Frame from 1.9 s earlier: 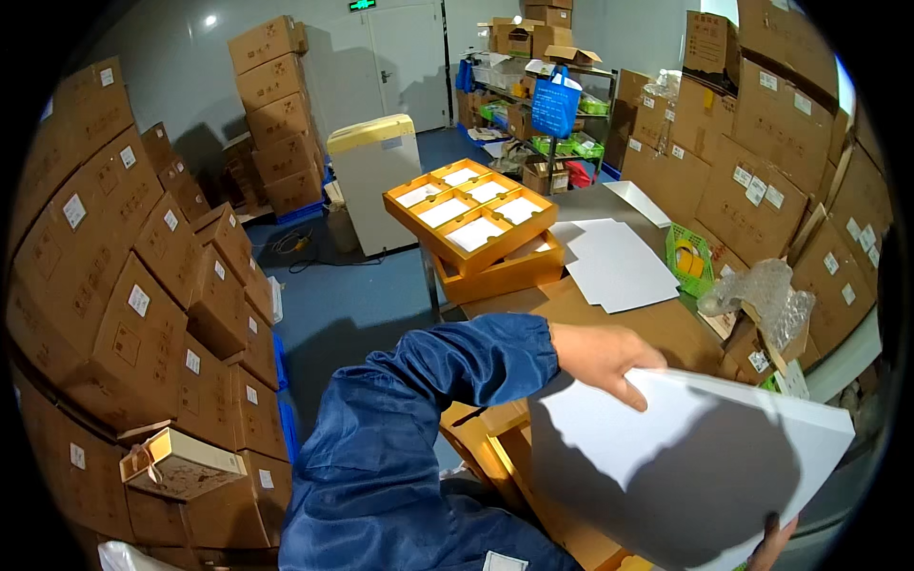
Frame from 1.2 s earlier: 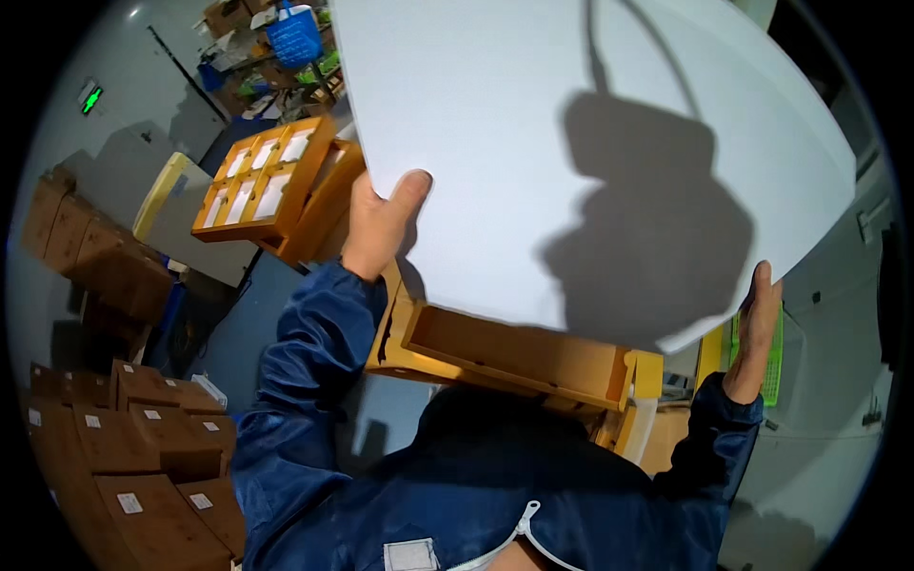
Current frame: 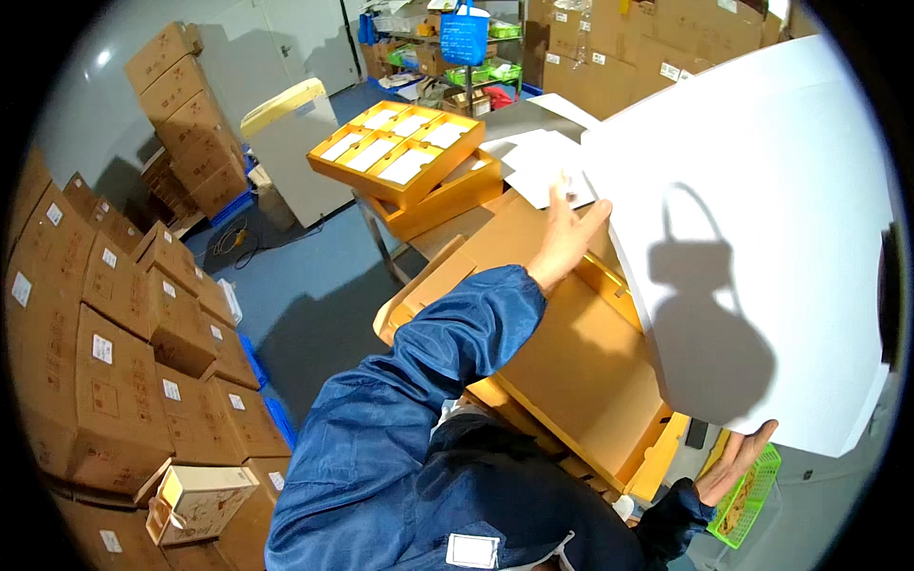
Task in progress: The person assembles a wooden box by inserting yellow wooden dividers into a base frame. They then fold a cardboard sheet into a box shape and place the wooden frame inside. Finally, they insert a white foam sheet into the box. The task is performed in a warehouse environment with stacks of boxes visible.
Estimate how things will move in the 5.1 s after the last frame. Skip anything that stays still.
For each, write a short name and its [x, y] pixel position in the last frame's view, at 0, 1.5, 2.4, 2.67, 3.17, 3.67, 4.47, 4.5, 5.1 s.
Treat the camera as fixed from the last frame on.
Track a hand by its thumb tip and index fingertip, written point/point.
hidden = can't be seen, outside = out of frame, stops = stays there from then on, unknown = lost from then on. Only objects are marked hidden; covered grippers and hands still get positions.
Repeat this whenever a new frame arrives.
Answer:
white cardboard liner sheet: [750, 243] [609, 371] [583, 383] [595, 385] [592, 382] [593, 385] [589, 383] [591, 383] [617, 382]
long yellow divider strip: hidden [718, 459] [718, 459] [718, 459] [718, 448] [713, 459] [726, 442] [727, 438] [601, 373]
short yellow divider strip: hidden [635, 484] [635, 484] [686, 425] [676, 436] stops
left hand: [605, 200]/[568, 175] [593, 258]/[589, 252] [580, 332]/[590, 308] [586, 374]/[607, 354] [575, 369]/[597, 354] [573, 367]/[595, 356] [582, 374]/[599, 359] [582, 374]/[599, 359] [590, 348]/[594, 344]
right hand: [761, 433]/[757, 413] [696, 381]/[717, 370] [630, 385]/[655, 371] [678, 402]/[700, 393] [701, 459]/[713, 465] [739, 476]/[745, 480] [702, 469]/[724, 470] [704, 465]/[727, 465] [607, 439]/[638, 422]

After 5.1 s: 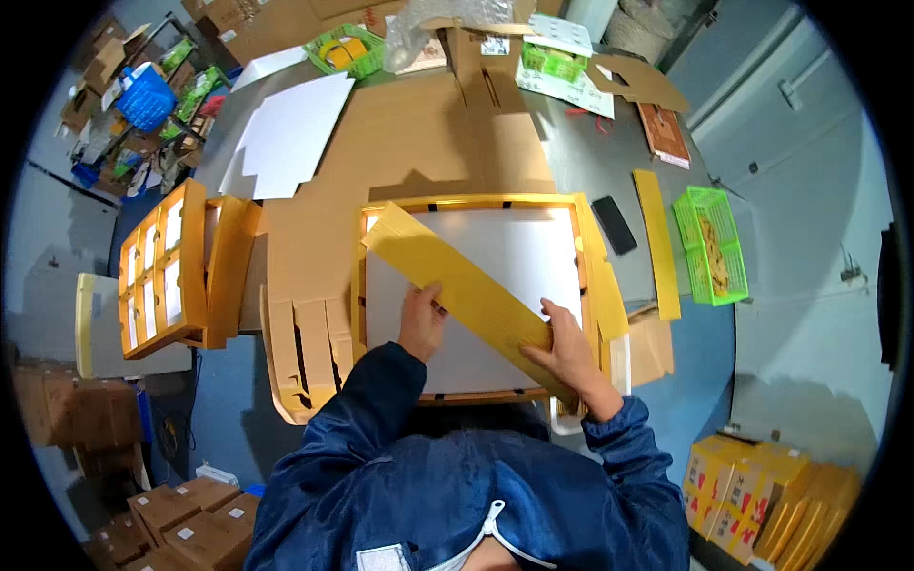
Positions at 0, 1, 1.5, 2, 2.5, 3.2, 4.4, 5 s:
long yellow divider strip: [468, 297] [472, 304] [490, 286] [490, 277] [450, 282] [457, 282] [483, 316] [445, 329]
left hand: [438, 282]/[439, 272] [467, 339]/[475, 329] [483, 328]/[492, 318] [483, 302]/[488, 293] [449, 306]/[452, 297] [454, 301]/[457, 291] [421, 313]/[432, 300] [380, 284]/[392, 270]
right hand: [530, 350]/[545, 307] [501, 335]/[481, 330] [498, 339]/[497, 331] [690, 263]/[690, 263] [543, 266]/[542, 264] [668, 233]/[668, 230] [444, 331]/[456, 301] [458, 374]/[460, 318]

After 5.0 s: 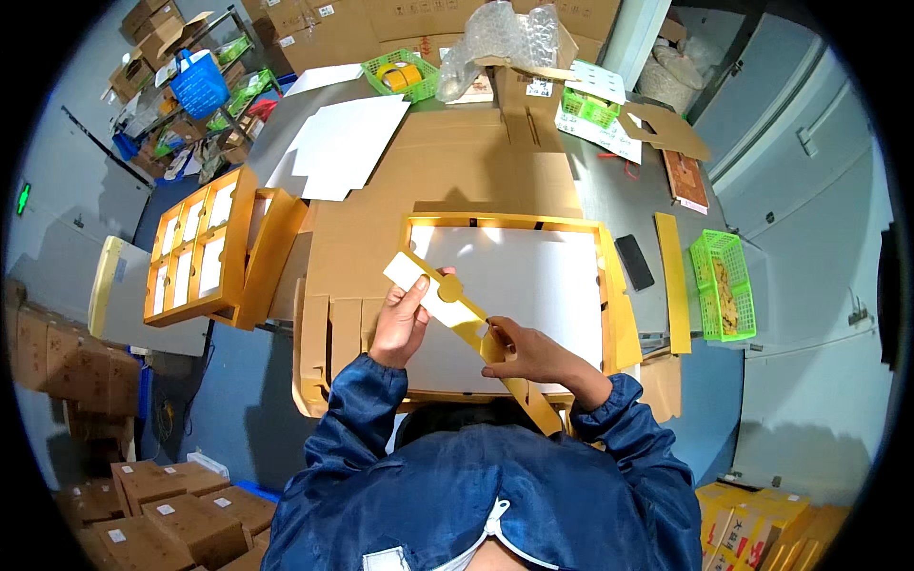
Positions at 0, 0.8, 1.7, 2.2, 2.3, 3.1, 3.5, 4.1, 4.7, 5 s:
long yellow divider strip: [478, 331] [459, 308] [473, 389] [472, 384] [469, 387] [482, 386] [477, 409] [507, 311] [528, 310] [523, 304]
left hand: [425, 282]/[437, 272] [353, 263]/[364, 251] [531, 359]/[521, 346] [510, 328]/[506, 314] [510, 331]/[506, 312] [514, 340]/[527, 322] [531, 366]/[535, 359] [421, 355]/[411, 349] [444, 362]/[434, 353] [404, 326]/[390, 304]
right hand: [487, 372]/[492, 325] [547, 366]/[553, 326] [542, 358]/[541, 335] [531, 323]/[517, 304] [522, 324]/[508, 309] [528, 331]/[509, 316] [552, 339]/[536, 312] [608, 286]/[610, 273] [457, 348]/[455, 342] [441, 310]/[444, 307]

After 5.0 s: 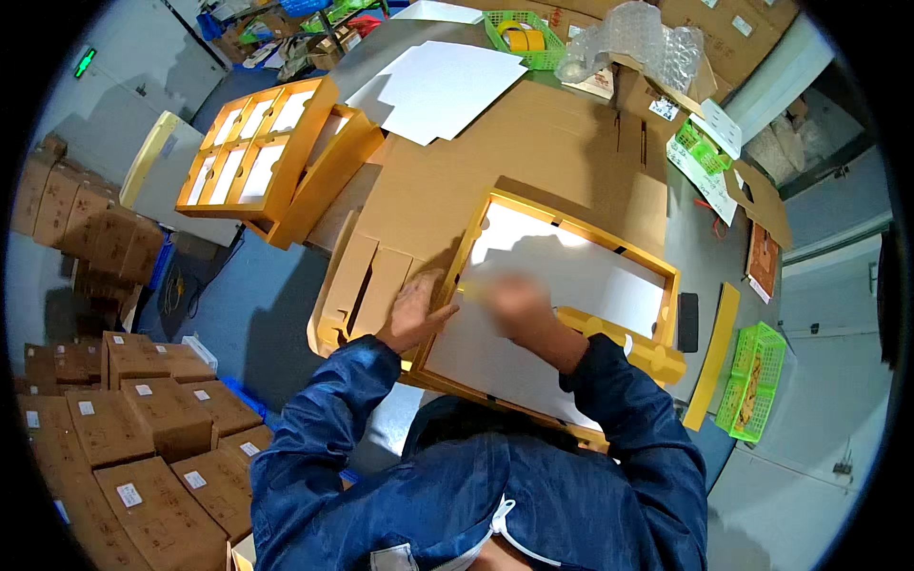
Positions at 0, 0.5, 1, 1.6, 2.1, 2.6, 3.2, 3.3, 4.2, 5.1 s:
white cardboard liner sheet: [554, 297] [554, 297] [554, 297] [554, 297] [554, 297] [554, 297] [554, 297] [549, 308] [576, 301] [576, 301]
yellow box tray frame: [546, 317] [551, 323] [541, 317] [536, 312] [529, 309] [525, 309] [532, 297] [529, 297] [551, 288] [551, 288]
long yellow divider strip: [574, 325] [567, 330] [549, 317] [542, 319] [534, 312] [529, 314] [549, 278] stops
short yellow divider strip: [664, 365] [664, 365] [664, 365] [664, 365] [664, 365] [664, 365] [684, 338] [679, 336] [725, 343] [751, 483]
left hand: [451, 305]/[444, 277] [449, 302]/[446, 295] [573, 355]/[590, 334] [614, 356]/[614, 351] [607, 345]/[608, 340] [615, 342]/[613, 339] [501, 240]/[505, 222] [468, 248]/[471, 232] [631, 338]/[633, 339] [668, 446]/[662, 446]
right hand: [495, 304]/[499, 302] [484, 295]/[487, 292] [650, 371]/[674, 357] [613, 387]/[623, 378] [618, 376]/[627, 365] [619, 372]/[630, 359] [627, 380]/[660, 368] [626, 380]/[658, 368] [633, 396]/[681, 374] [657, 505]/[684, 517]

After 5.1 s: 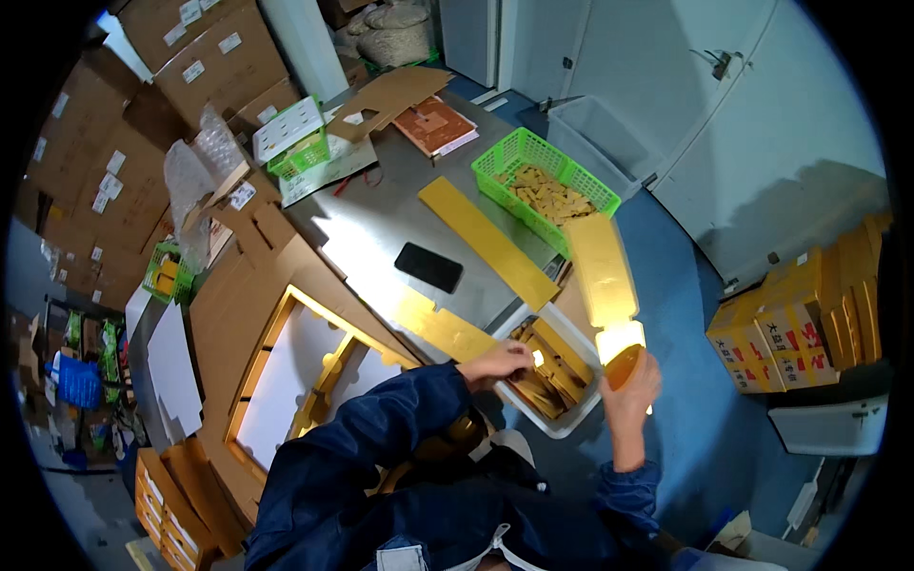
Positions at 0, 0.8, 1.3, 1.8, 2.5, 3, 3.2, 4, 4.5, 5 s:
white cardboard liner sheet: [307, 383] [307, 383] [346, 413] [337, 396] [298, 438] stops
yellow box tray frame: [321, 393] [321, 393] [343, 405] [337, 393] [324, 412] stops
short yellow divider strip: [608, 293] [460, 288] [427, 309] [395, 279] [306, 474] [310, 491] [304, 495] [285, 505] [294, 507] [262, 480]
left hand: [531, 355]/[528, 362] [348, 240]/[348, 229] [255, 423]/[234, 413] [271, 472]/[263, 463] [307, 483]/[307, 469] [310, 507]/[311, 490] [302, 509]/[306, 488] [250, 507]/[251, 498] [247, 506]/[253, 495] [316, 509]/[325, 491]
right hand: [608, 379]/[643, 350] [500, 352]/[513, 313] [478, 347]/[475, 314] [454, 331]/[452, 289] [325, 501]/[285, 456] [338, 511]/[330, 486] [329, 517]/[330, 494] [368, 522]/[351, 479] [369, 510]/[388, 494] [345, 503]/[358, 489]

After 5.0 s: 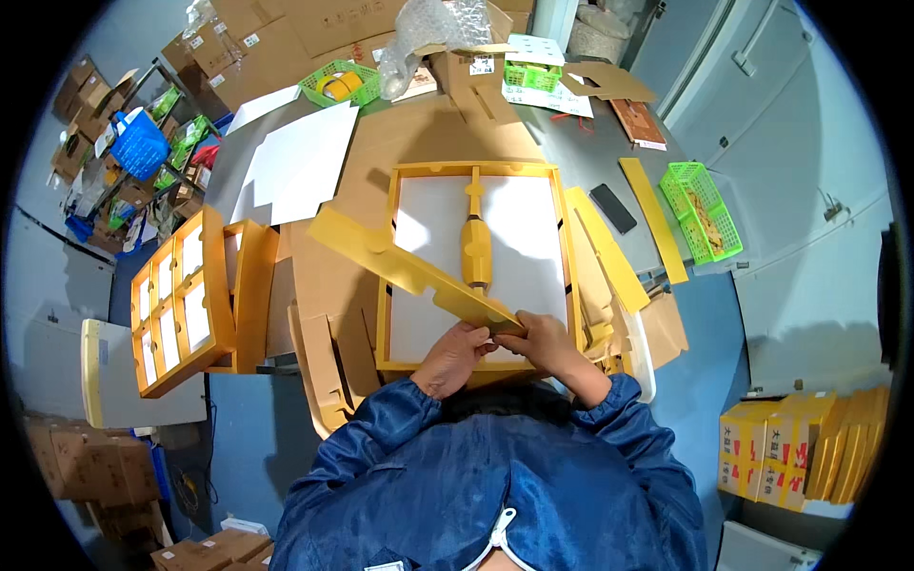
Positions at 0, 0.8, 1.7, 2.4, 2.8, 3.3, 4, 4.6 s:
yellow box tray frame: [477, 266] [477, 266] [480, 280] [480, 274] [477, 276] [477, 277] [475, 272] [464, 282]
long yellow divider strip: [476, 251] [476, 251] [476, 251] [476, 251] [476, 251] [474, 202] [471, 191] [471, 191]
short yellow divider strip: [417, 274] [507, 298] [487, 228] [476, 231] [475, 224] [471, 226] [480, 222] [467, 231]
left hand: [481, 326]/[494, 315] [432, 326]/[418, 309] [396, 263]/[386, 264] [448, 244]/[446, 220] [468, 230]/[462, 225] [479, 240]/[474, 236] [486, 226]/[474, 216] [524, 230]/[523, 231]
right hand: [499, 340]/[518, 333] [596, 300]/[597, 271] [423, 234]/[427, 234] [500, 243]/[501, 221] [496, 230]/[502, 228] [496, 231]/[503, 230] [510, 223]/[505, 203] [555, 263]/[561, 259]

